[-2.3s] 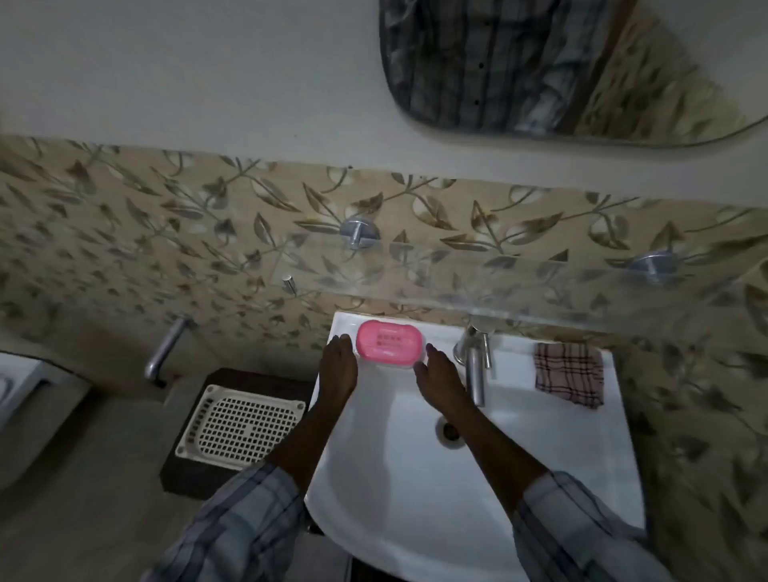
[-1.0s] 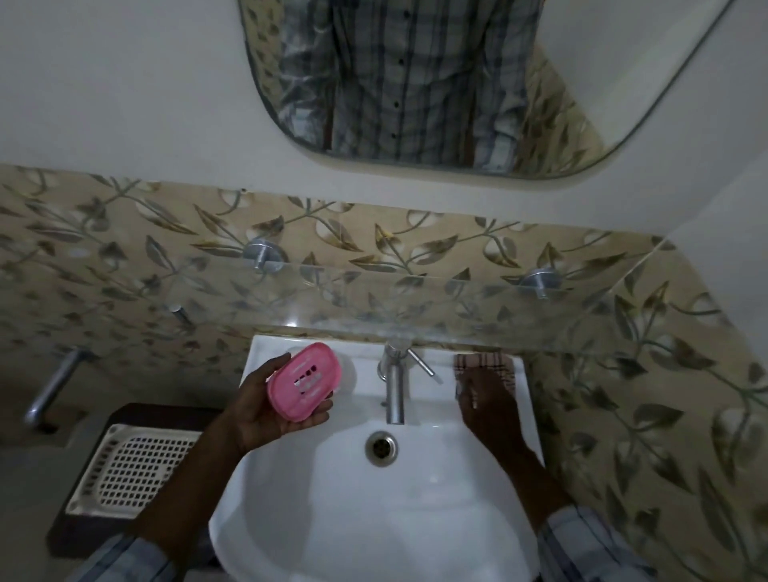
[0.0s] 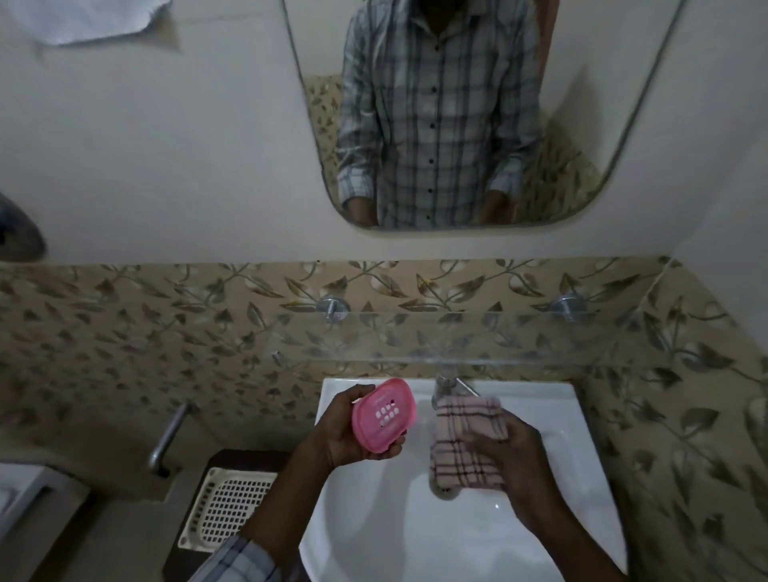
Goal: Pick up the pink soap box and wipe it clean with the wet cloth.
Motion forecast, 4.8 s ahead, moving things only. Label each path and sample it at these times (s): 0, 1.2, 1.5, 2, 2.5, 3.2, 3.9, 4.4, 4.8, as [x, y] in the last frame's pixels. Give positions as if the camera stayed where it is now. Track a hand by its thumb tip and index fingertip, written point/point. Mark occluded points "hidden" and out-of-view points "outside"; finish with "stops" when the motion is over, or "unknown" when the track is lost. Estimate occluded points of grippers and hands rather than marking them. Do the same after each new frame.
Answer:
pink plastic soap box: [384, 415] [395, 433] [402, 424] [410, 405] [407, 415] [401, 426] [409, 423] [404, 431] [411, 428]
pink checked cloth: [466, 442] [402, 418] [415, 402] [419, 419] [434, 437] [423, 445] [433, 408] [420, 427] [430, 413]
left hand: [382, 394]/[400, 413] [397, 400]/[416, 420] [404, 395]/[425, 407] [405, 383]/[430, 396] [402, 391]/[423, 403] [400, 404]/[418, 416] [400, 404]/[425, 411] [405, 408]/[424, 420] [405, 404]/[424, 408]
right hand: [461, 432]/[463, 408] [408, 425]/[390, 405] [421, 407]/[415, 380] [434, 425]/[420, 398] [435, 450]/[413, 420] [441, 448]/[416, 427] [441, 418]/[424, 389] [423, 438]/[403, 418] [434, 417]/[424, 394]

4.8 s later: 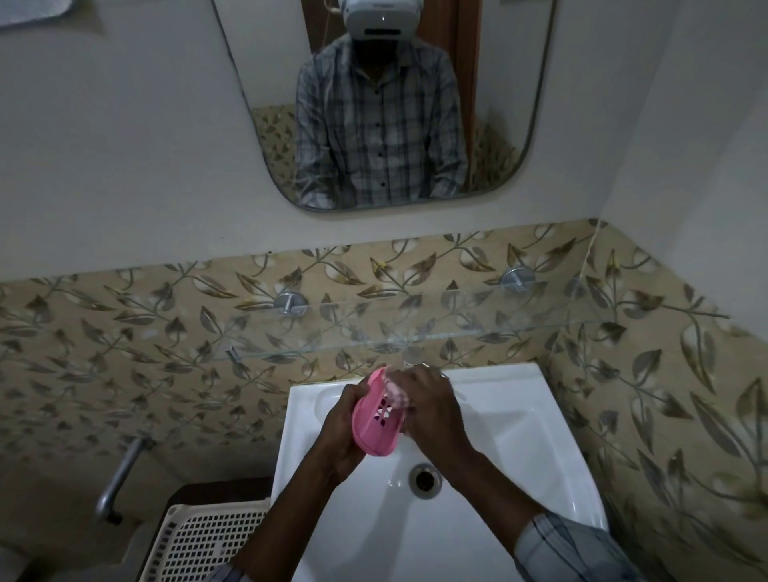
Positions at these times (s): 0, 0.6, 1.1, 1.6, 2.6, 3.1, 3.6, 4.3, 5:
pink plastic soap box: [379, 414] [386, 411] [400, 419] [379, 401] [376, 418] [391, 425] [381, 428] [378, 416] [386, 407]
pink checked cloth: [396, 392] [394, 393] [414, 398] [423, 453] [431, 415] [422, 393] [391, 412] [410, 393] [398, 431]
left hand: [371, 388]/[391, 393] [390, 394]/[380, 364] [401, 406]/[383, 370] [380, 391]/[363, 360] [363, 409]/[394, 397] [377, 395]/[411, 403] [380, 393]/[403, 401] [372, 388]/[400, 404] [376, 380]/[396, 390]
right hand: [401, 397]/[389, 375] [398, 389]/[392, 369] [413, 382]/[409, 384] [413, 416]/[410, 405] [413, 443]/[423, 404] [424, 409]/[422, 374] [401, 424]/[385, 394] [425, 399]/[404, 398] [413, 435]/[389, 416]

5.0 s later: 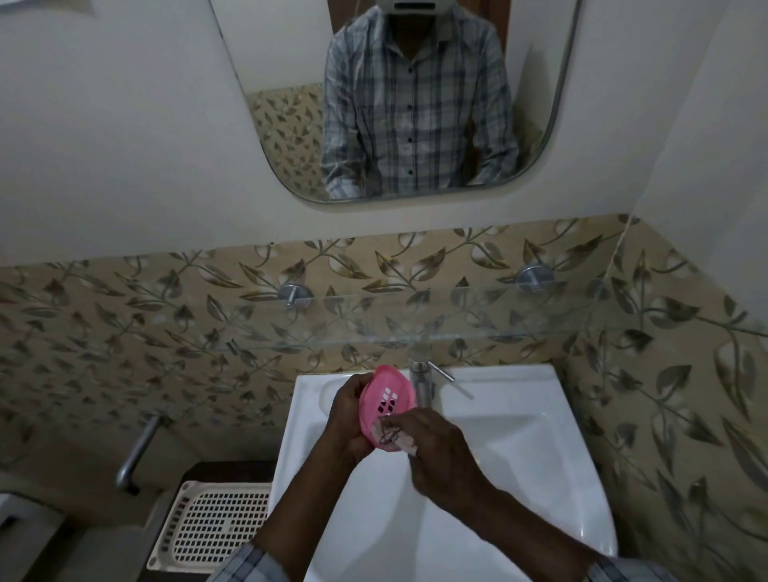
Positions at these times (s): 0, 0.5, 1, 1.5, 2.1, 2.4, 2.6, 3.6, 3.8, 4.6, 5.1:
pink plastic soap box: [386, 407] [387, 418] [380, 399] [390, 408] [373, 428] [377, 417] [382, 407] [385, 397] [384, 400] [368, 427] [368, 438]
pink checked cloth: [395, 434] [407, 439] [409, 448] [419, 416] [403, 447] [397, 443] [390, 461] [410, 462] [411, 460] [389, 428] [382, 452]
left hand: [377, 378]/[397, 390] [387, 388]/[404, 403] [378, 393]/[374, 359] [348, 379]/[373, 398] [374, 394]/[399, 427] [378, 384]/[405, 407] [385, 384]/[407, 404] [362, 381]/[370, 370] [392, 385]/[390, 387] [370, 391]/[400, 405] [376, 401]/[401, 420]
right hand: [411, 439]/[386, 418] [428, 440]/[406, 429] [384, 401]/[390, 408] [388, 422]/[398, 406] [422, 447]/[394, 425] [413, 453]/[390, 438] [383, 429]/[378, 414] [392, 423]/[400, 418] [379, 438]/[393, 419] [407, 417]/[386, 423] [408, 447]/[385, 449]

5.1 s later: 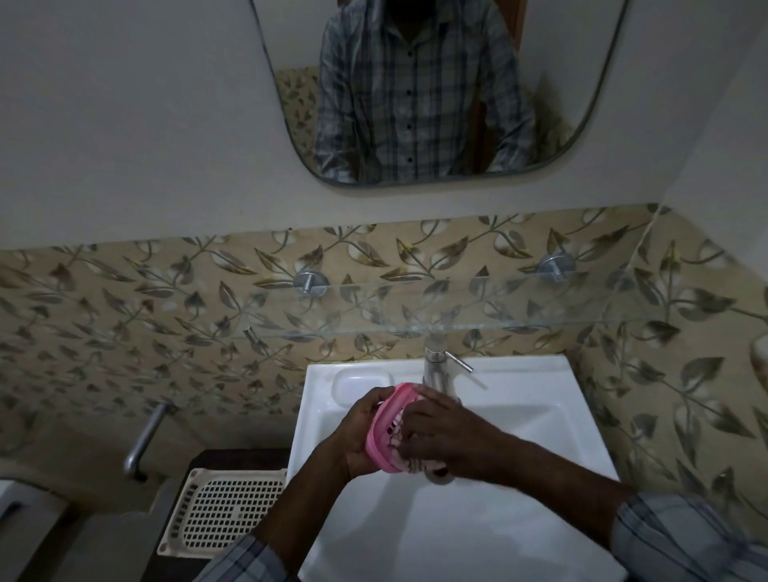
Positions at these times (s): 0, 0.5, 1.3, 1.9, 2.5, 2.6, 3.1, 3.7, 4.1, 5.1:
pink plastic soap box: [389, 427] [392, 416] [396, 397] [388, 399] [390, 394] [380, 391] [397, 410] [392, 414] [390, 424] [371, 404]
pink checked cloth: [403, 442] [412, 438] [404, 433] [473, 399] [411, 452] [410, 434] [419, 431] [422, 424] [421, 434] [424, 407]
left hand: [396, 391]/[422, 410] [397, 384]/[420, 400] [385, 376]/[412, 391] [373, 367]/[414, 383] [378, 380]/[408, 388] [376, 387]/[416, 394] [370, 366]/[424, 391] [384, 392]/[418, 397] [382, 396]/[413, 402] [360, 391]/[391, 388]
right hand: [429, 437]/[406, 439] [432, 436]/[411, 435] [404, 441]/[388, 421] [456, 391]/[456, 367] [397, 428]/[389, 422] [388, 417]/[387, 403] [426, 442]/[414, 410] [426, 429]/[410, 417] [425, 427]/[415, 425] [431, 400]/[415, 376]

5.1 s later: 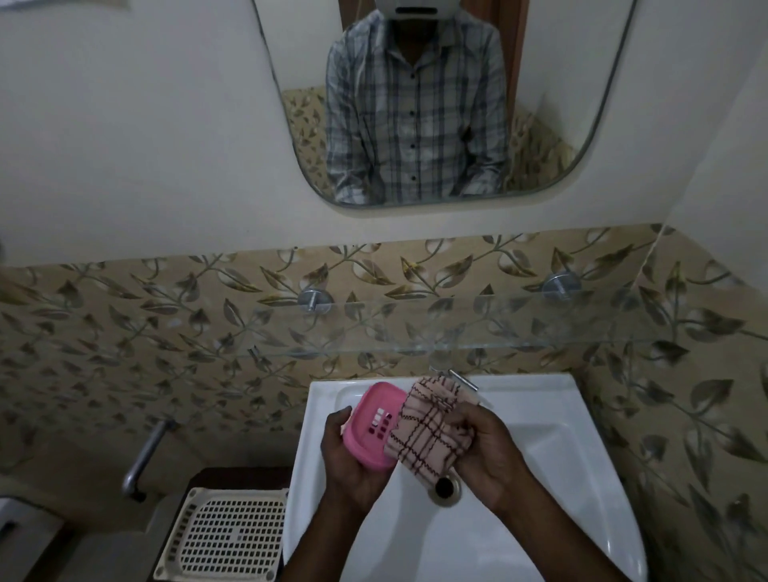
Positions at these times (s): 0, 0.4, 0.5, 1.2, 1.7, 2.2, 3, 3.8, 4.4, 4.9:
pink plastic soap box: [376, 425] [364, 463] [375, 454] [386, 458] [385, 447] [388, 442] [390, 450] [395, 445] [383, 417] [395, 410]
pink checked cloth: [430, 428] [456, 418] [445, 419] [451, 423] [471, 415] [434, 408] [417, 431] [436, 404] [406, 447] [424, 445]
left hand: [364, 411]/[396, 408] [357, 440]/[398, 416] [364, 435]/[411, 416] [376, 458]/[418, 443] [371, 421]/[413, 440] [381, 420]/[416, 433] [395, 423]/[426, 431] [392, 415]/[425, 428] [372, 402]/[399, 405] [393, 392]/[377, 369]
right hand: [437, 421]/[420, 396] [444, 400]/[441, 380] [440, 419]/[426, 389] [438, 438]/[435, 433] [487, 402]/[473, 393] [426, 423]/[418, 400] [421, 449]/[406, 434] [433, 441]/[414, 438] [398, 441]/[386, 441] [406, 411]/[398, 407]

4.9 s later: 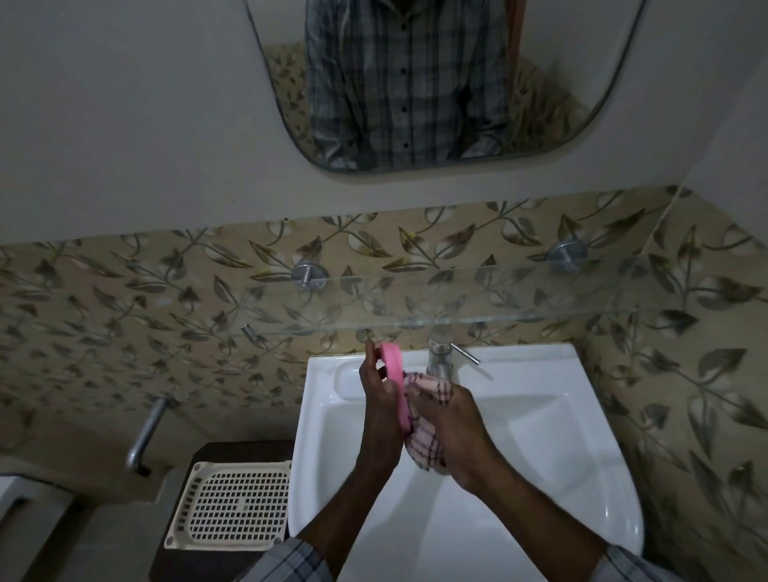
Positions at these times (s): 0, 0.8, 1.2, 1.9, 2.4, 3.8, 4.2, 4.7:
pink plastic soap box: [396, 385] [410, 404] [381, 399] [401, 445] [384, 468] [403, 422] [410, 407] [414, 406]
pink checked cloth: [426, 420] [419, 414] [477, 389] [406, 390] [377, 414] [411, 388] [441, 377] [433, 372]
left hand: [393, 368]/[376, 344] [391, 380]/[435, 396] [378, 393]/[405, 387] [404, 425]/[409, 415] [392, 419]/[396, 422] [408, 407]/[410, 414] [418, 405]/[419, 403] [410, 390]/[421, 390]
right hand: [407, 386]/[399, 383] [403, 421]/[396, 411] [485, 354]/[473, 347] [402, 396]/[382, 373] [388, 418]/[367, 386] [419, 396]/[411, 370] [442, 381]/[429, 358] [432, 377]/[416, 353]

